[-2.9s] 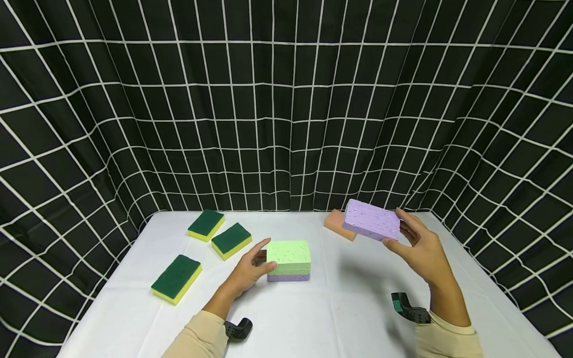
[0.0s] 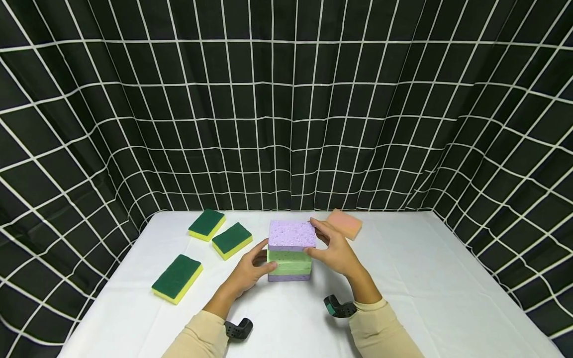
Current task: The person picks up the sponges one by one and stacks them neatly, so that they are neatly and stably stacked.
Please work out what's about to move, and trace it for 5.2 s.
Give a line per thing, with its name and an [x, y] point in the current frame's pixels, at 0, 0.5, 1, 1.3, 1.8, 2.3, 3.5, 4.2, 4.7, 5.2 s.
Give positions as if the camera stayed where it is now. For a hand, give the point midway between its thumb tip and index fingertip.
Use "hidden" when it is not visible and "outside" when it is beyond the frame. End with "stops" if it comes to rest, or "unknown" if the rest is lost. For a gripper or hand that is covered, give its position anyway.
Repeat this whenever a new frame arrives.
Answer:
purple sponge: [292, 236] [290, 243] stops
right hand: [314, 234] [310, 240] [310, 243] [309, 244] [310, 245] [310, 245] [334, 218] [371, 198] [372, 205] [368, 214]

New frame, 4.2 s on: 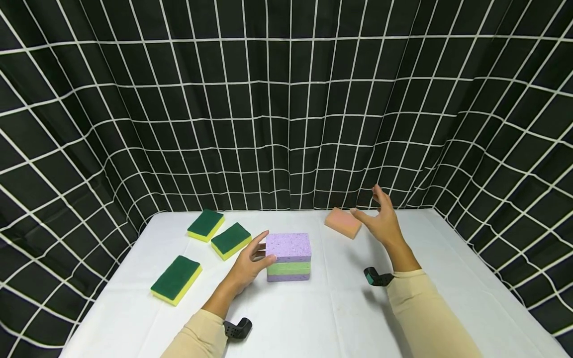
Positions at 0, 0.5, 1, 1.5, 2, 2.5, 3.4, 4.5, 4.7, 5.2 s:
orange sponge: [343, 223] [343, 223] [343, 223] [343, 222] [343, 222] [345, 222] [361, 210] [346, 206] [340, 207] [327, 210]
right hand: [370, 197] [371, 204] [367, 213] [364, 223] [363, 226] [363, 225] [380, 214] [367, 208] [362, 209] [349, 211]

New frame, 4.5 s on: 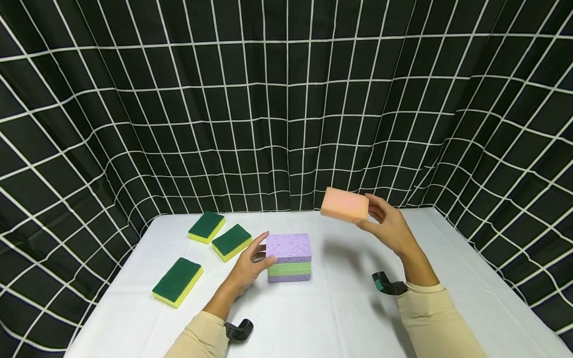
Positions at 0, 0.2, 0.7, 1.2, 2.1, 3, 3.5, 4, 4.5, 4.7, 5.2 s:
orange sponge: [345, 206] [339, 207] [326, 209] [311, 213] [291, 227] [288, 237] stops
left hand: [277, 245] [277, 245] [277, 245] [277, 245] [277, 245] [277, 245] [276, 245] [276, 245] [274, 245] [267, 240] [213, 223]
right hand: [366, 208] [361, 209] [348, 211] [333, 214] [313, 226] [308, 234] [308, 236] [308, 236] [311, 231] stops

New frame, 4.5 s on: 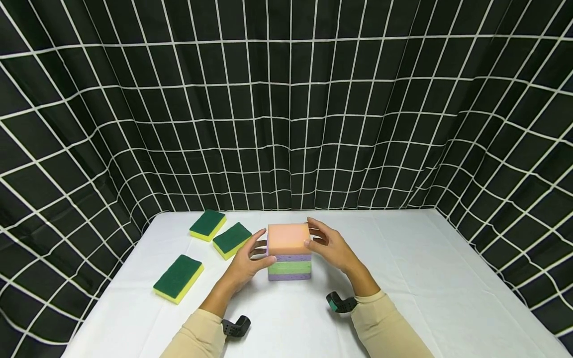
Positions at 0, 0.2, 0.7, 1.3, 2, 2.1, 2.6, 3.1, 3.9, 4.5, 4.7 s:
green and yellow scouring sponge: [178, 278] [178, 278] [178, 278] [178, 278] [178, 278] [178, 278] [178, 278] [178, 278] [177, 279] [180, 266] [181, 261]
left hand: [275, 243] [268, 238] [214, 220] [155, 229] [139, 254] [143, 257] [151, 268] [167, 278] [173, 284] [172, 271] [172, 267]

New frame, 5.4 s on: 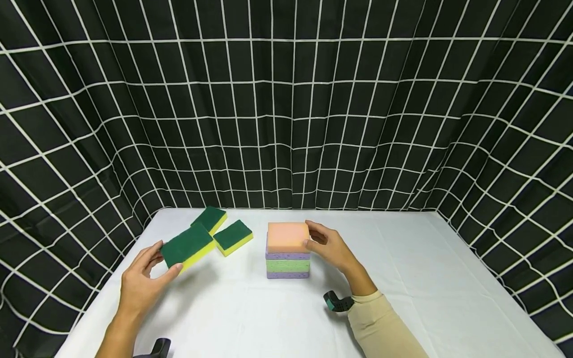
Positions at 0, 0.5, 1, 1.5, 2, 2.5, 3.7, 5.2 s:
green and yellow scouring sponge: [188, 249] [204, 234] [229, 223] [248, 219] [265, 219] [281, 220] [289, 226] [289, 228]
left hand: [176, 253] [191, 238] [217, 226] [235, 221] [253, 218] [268, 217] [279, 220] [280, 222]

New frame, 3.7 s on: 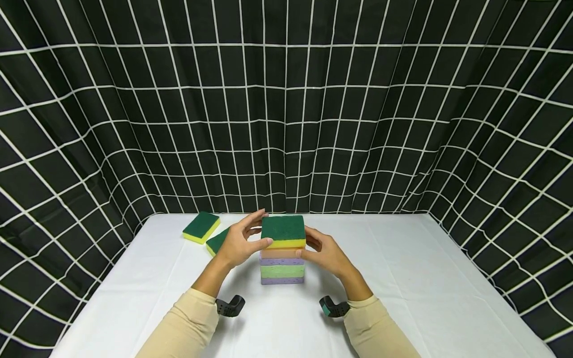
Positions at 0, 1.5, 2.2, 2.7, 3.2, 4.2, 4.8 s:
left hand: [273, 225] [274, 226] [273, 226] [274, 225] [272, 224] [199, 193] [181, 205]
right hand: [303, 238] [311, 227] [307, 214] [303, 220] stops

